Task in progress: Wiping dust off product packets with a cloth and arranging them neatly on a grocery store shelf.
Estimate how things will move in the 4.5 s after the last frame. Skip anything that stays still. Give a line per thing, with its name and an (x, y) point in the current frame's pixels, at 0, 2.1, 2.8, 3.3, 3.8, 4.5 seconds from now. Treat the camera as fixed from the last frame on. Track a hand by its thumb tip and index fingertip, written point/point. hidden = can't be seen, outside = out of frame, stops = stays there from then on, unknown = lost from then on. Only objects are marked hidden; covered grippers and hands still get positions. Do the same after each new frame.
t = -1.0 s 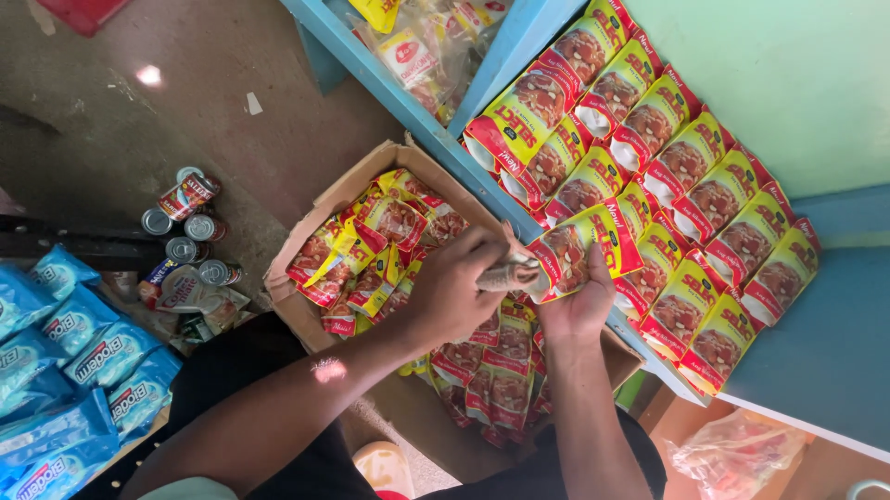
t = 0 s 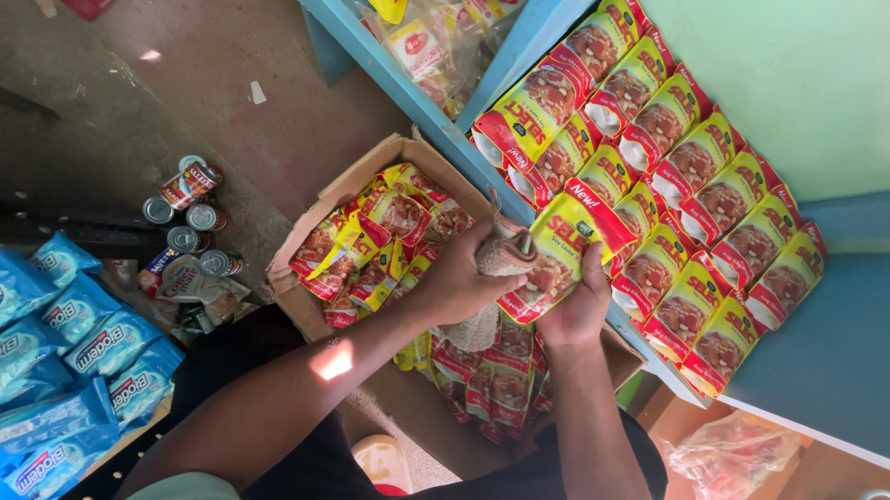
beige wiping cloth: (494, 271) hidden hidden (440, 231) (575, 313) (564, 312)
yellow and red Select soy sauce pouch: (562, 253) (558, 195) (530, 222) (512, 241) (567, 263) (603, 270)
right hand: (601, 245)/(568, 218) (524, 237)/(533, 213) unknown

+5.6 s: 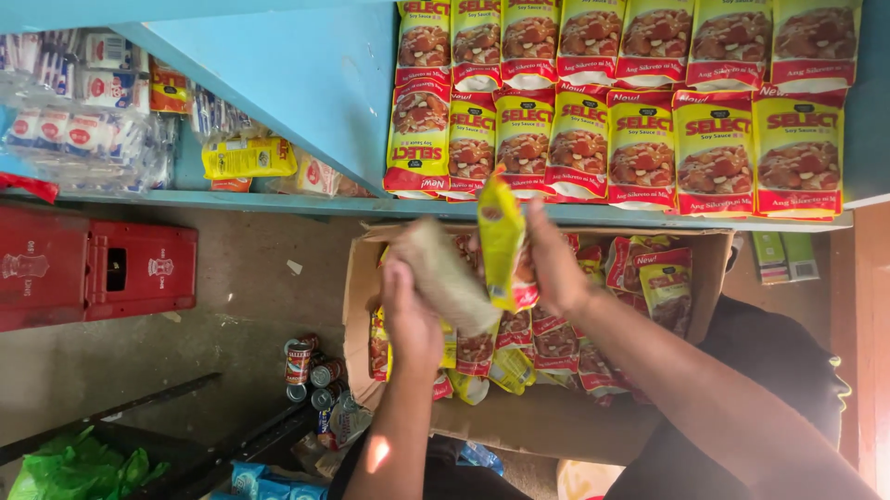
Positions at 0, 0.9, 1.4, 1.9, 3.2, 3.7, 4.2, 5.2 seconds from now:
beige wiping cloth: (445, 275) (454, 326) (472, 345) (507, 369) (484, 360) (453, 348) (426, 338) (426, 341)
yellow and red Select soy sauce pouch: (506, 243) (456, 243) (497, 241) (517, 269) (497, 245) (503, 180) (482, 125) (454, 134)
left hand: (392, 266)/(402, 243) (415, 275)/(405, 248) (477, 284)/(486, 267) (529, 325)/(532, 307) (499, 295)/(502, 286) (509, 335)/(496, 314) (513, 329)/(500, 309) (509, 326)/(496, 306)
right hand: (546, 195)/(476, 228) (495, 257)/(495, 185) (547, 192)/(542, 182) (520, 204)/(522, 185) (495, 243)/(497, 215) (490, 191)/(493, 151) (477, 140)/(503, 64) (449, 234)/(440, 185)

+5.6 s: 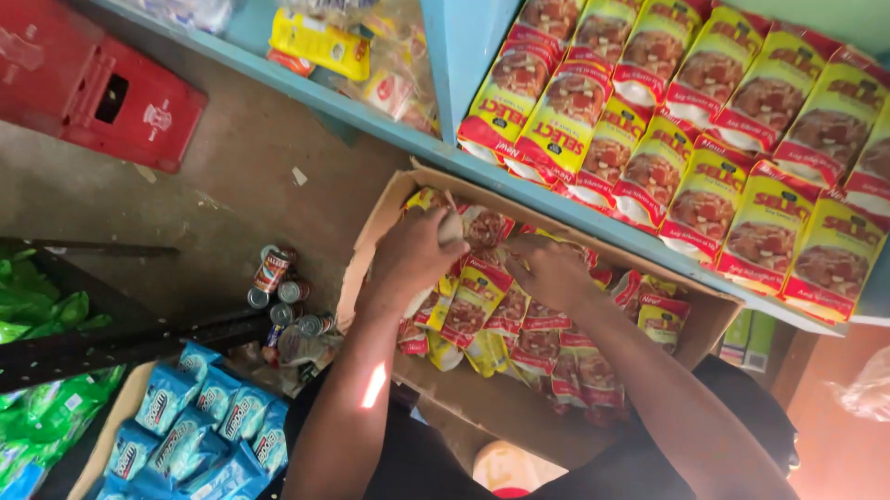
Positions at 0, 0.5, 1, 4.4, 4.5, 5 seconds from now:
beige wiping cloth: (445, 233) (458, 223) (454, 198) hidden hidden hidden
yellow and red Select soy sauce pouch: (473, 300) (472, 298) hidden (512, 261) (502, 242) (501, 229)
left hand: (467, 247)/(447, 216) (466, 247)/(456, 202) (461, 217)/(463, 185) (471, 243)/(467, 220) (501, 285)/(499, 259) (501, 266)/(500, 255)
right hand: (509, 264)/(503, 246) (492, 288)/(503, 265) (507, 290)/(493, 271) (562, 257)/(533, 259) (560, 234)/(533, 233) (560, 223)/(533, 208)

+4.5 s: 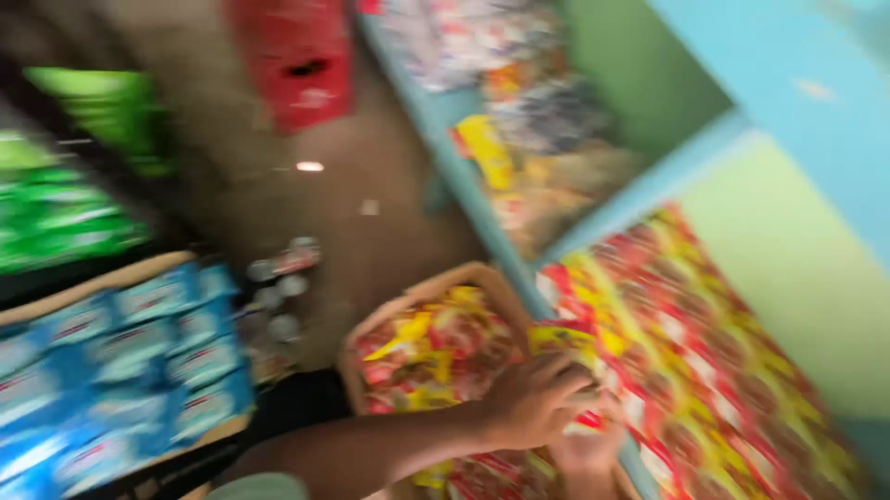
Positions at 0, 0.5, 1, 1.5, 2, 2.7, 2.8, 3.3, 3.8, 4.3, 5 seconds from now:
beige wiping cloth: hidden hidden hidden (519, 315) (538, 347) (569, 396) (574, 403) (561, 400) (502, 323) (511, 363) (518, 342)
yellow and red Select soy sauce pouch: (573, 372) (580, 363) (588, 368) (589, 368) (554, 384) (550, 394) (544, 383) (540, 388) (569, 381) (554, 397) (561, 381)
left hand: (582, 403)/(597, 383) (585, 389)/(592, 381) (570, 345)/(575, 320) (532, 280)/(537, 266) (570, 356)/(571, 341) (567, 368)/(574, 353) (567, 399)/(578, 383) (552, 398)/(569, 380) (515, 285)/(522, 280) (556, 347)/(558, 329) (540, 308)/(542, 301)
right hand: (607, 400)/(589, 384) (615, 391)/(600, 365) (608, 399)/(599, 360) (602, 403)/(594, 357) (555, 406)/(554, 362) (552, 409)/(555, 359) (554, 418)/(555, 375) (542, 423)/(544, 366) (571, 410)/(568, 366) (568, 393)/(557, 361) (593, 373)/(569, 358)

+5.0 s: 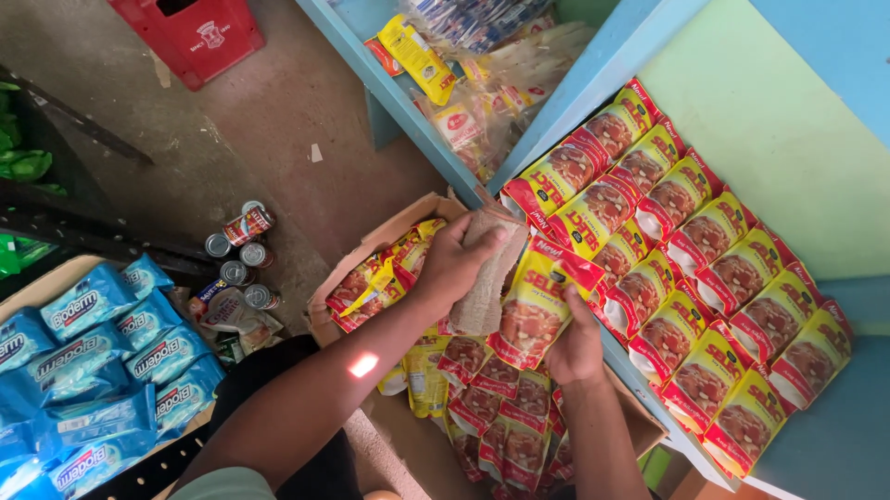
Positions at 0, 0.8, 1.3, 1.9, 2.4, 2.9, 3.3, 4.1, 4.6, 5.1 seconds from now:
beige wiping cloth: (485, 274) (495, 281) (506, 266) (503, 303) (500, 290) (542, 303) (544, 336) (485, 312) (542, 301) (535, 306)
yellow and red Select soy sauce pouch: (541, 301) (565, 304) (534, 310) (598, 289) (562, 296) (528, 317) (558, 301) (588, 289) (621, 289) (595, 284)
left hand: (502, 233)/(506, 224) (520, 260)/(524, 231) (524, 270)/(525, 240) (534, 303)/(538, 275) (528, 286)/(530, 261) (536, 322)/(550, 305) (526, 350)/(554, 348) (538, 370)/(546, 360) (545, 319)/(550, 304) (540, 314)/(547, 290)
right hand: (572, 288)/(547, 276) (557, 304)/(564, 278) (532, 298)/(535, 273) (602, 283)/(593, 268) (589, 285)/(566, 270) (568, 278)/(531, 277) (605, 275)/(552, 268) (604, 278)/(578, 269) (647, 286)/(625, 265) (622, 280)/(589, 260)

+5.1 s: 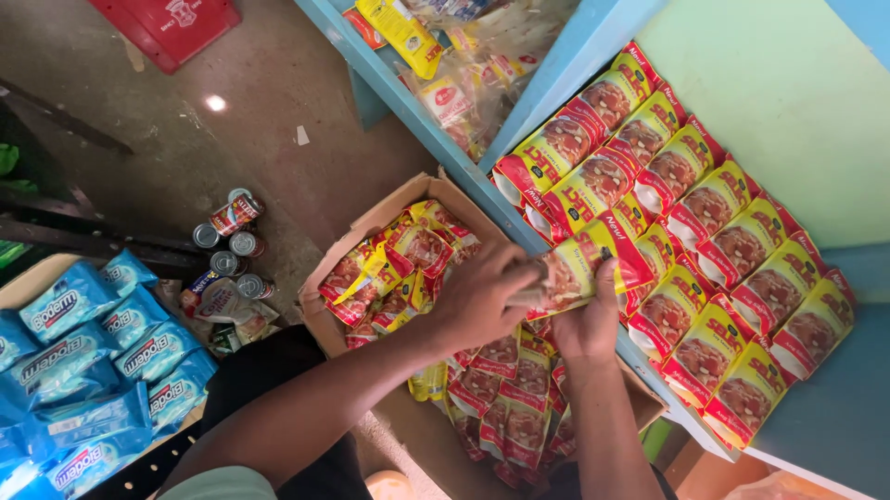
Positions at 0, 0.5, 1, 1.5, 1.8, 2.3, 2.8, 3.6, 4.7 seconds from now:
beige wiping cloth: (526, 292) (525, 277) (524, 275) (521, 271) (527, 278) (503, 245) (478, 295) (468, 254) (510, 262)
yellow and red Select soy sauce pouch: (587, 265) (582, 272) (585, 272) (513, 304) (501, 317) (502, 309) (524, 300) (523, 284) (516, 301)
left hand: (531, 300)/(537, 275) (528, 283)/(532, 259) (530, 288)/(533, 261) (523, 281)/(528, 260) (529, 293)/(530, 271) (509, 250)/(510, 231) (522, 255)/(520, 238) (475, 206)/(477, 199) (516, 273)/(519, 251)
right hand: (615, 260)/(581, 240) (633, 265)/(599, 237) (642, 267)/(603, 235) (591, 266)/(525, 256) (576, 273)/(521, 271) (571, 268)/(508, 262) (574, 262)/(533, 249) (569, 267)/(511, 254) (574, 271)/(497, 272)

